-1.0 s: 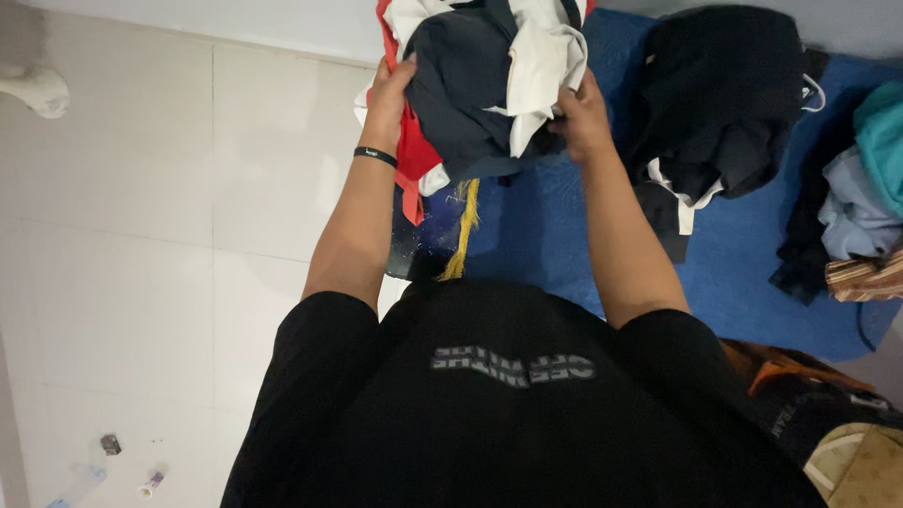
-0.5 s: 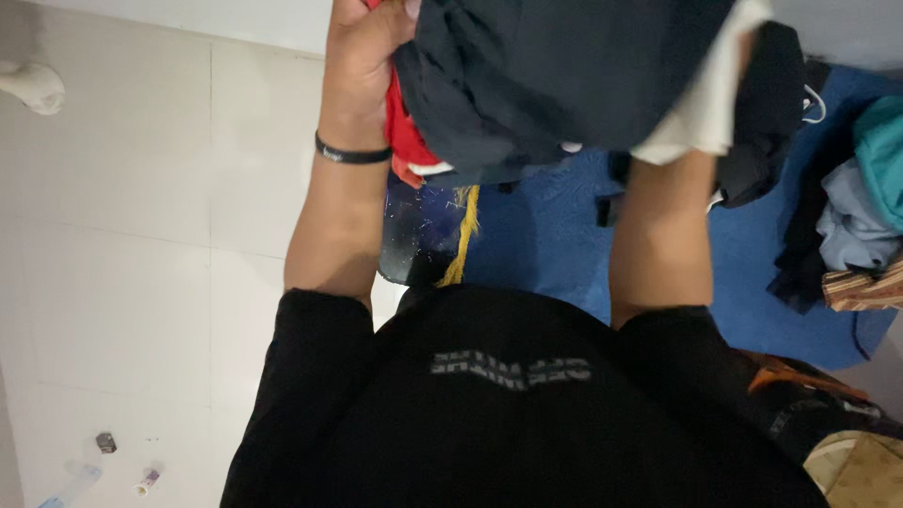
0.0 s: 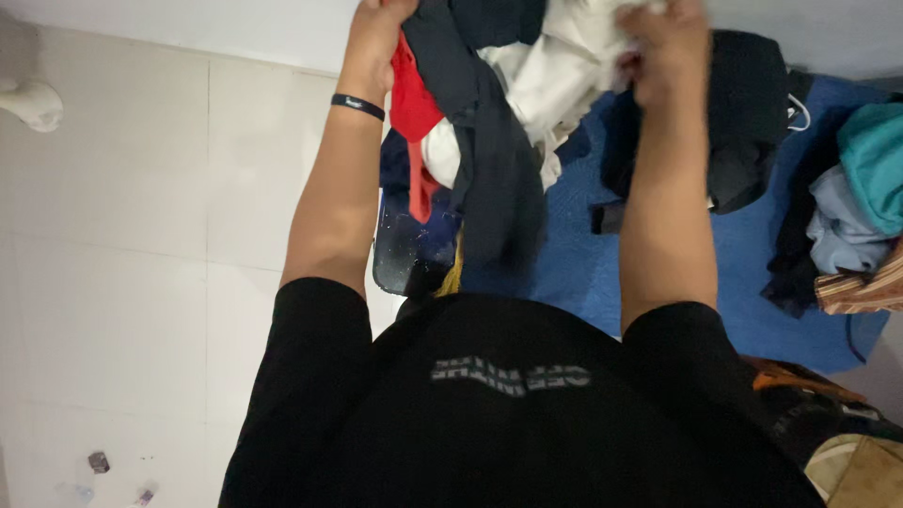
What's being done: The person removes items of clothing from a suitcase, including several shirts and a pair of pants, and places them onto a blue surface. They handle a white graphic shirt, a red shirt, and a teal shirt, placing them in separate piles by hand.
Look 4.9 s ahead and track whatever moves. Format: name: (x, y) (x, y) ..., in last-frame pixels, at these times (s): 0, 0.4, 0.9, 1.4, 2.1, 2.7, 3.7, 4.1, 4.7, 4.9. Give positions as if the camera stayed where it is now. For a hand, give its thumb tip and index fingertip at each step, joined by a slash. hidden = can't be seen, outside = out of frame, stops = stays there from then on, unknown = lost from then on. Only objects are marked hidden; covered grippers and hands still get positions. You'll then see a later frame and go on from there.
dark navy garment: (487, 134) (479, 112) (479, 112) (479, 112) (479, 112) (462, 139) (558, 207) (597, 198) (551, 191) (567, 196)
off-white shirt: (562, 71) (520, 66) stops
red shirt: (412, 106) (389, 110) stops
left hand: (413, 4)/outside (480, 70)/(456, 14) (482, 111)/(470, 62) (475, 104)/(471, 66) (451, 126)/(451, 99) (408, 142)/(425, 141) (528, 219)/(533, 183) (535, 240)/(537, 222) (501, 212)/(485, 170) (543, 241)/(539, 206)
right hand: (622, 21)/outside (519, 70)/(558, 16) (506, 113)/(542, 66) (514, 107)/(538, 66) (541, 135)/(549, 106) (582, 141)/(579, 126) (643, 182)/(586, 176) (731, 173)/(673, 153) (625, 199)/(619, 184) (635, 203)/(611, 184)

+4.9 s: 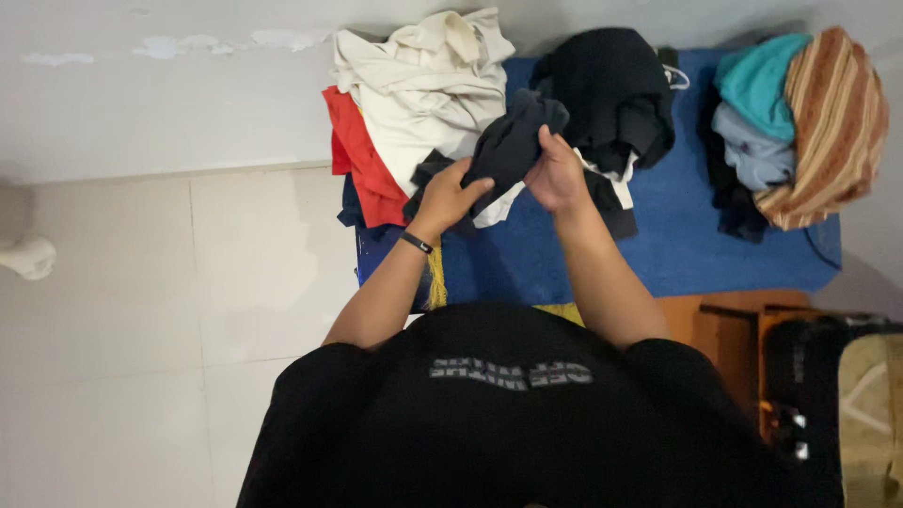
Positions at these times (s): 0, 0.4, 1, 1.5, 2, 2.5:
dark navy garment: (501, 152) (523, 181) (600, 217) (671, 313) (725, 379) (751, 435)
left hand: (487, 180)/(476, 158) (480, 160)/(492, 158) (568, 156)/(575, 141) (684, 235)/(695, 231) (781, 322)/(804, 309) (825, 379)/(846, 374)
right hand: (548, 127)/(525, 121) (596, 155)/(574, 149) (718, 257)/(711, 245) (790, 400)/(790, 388) (821, 490)/(831, 487) outside

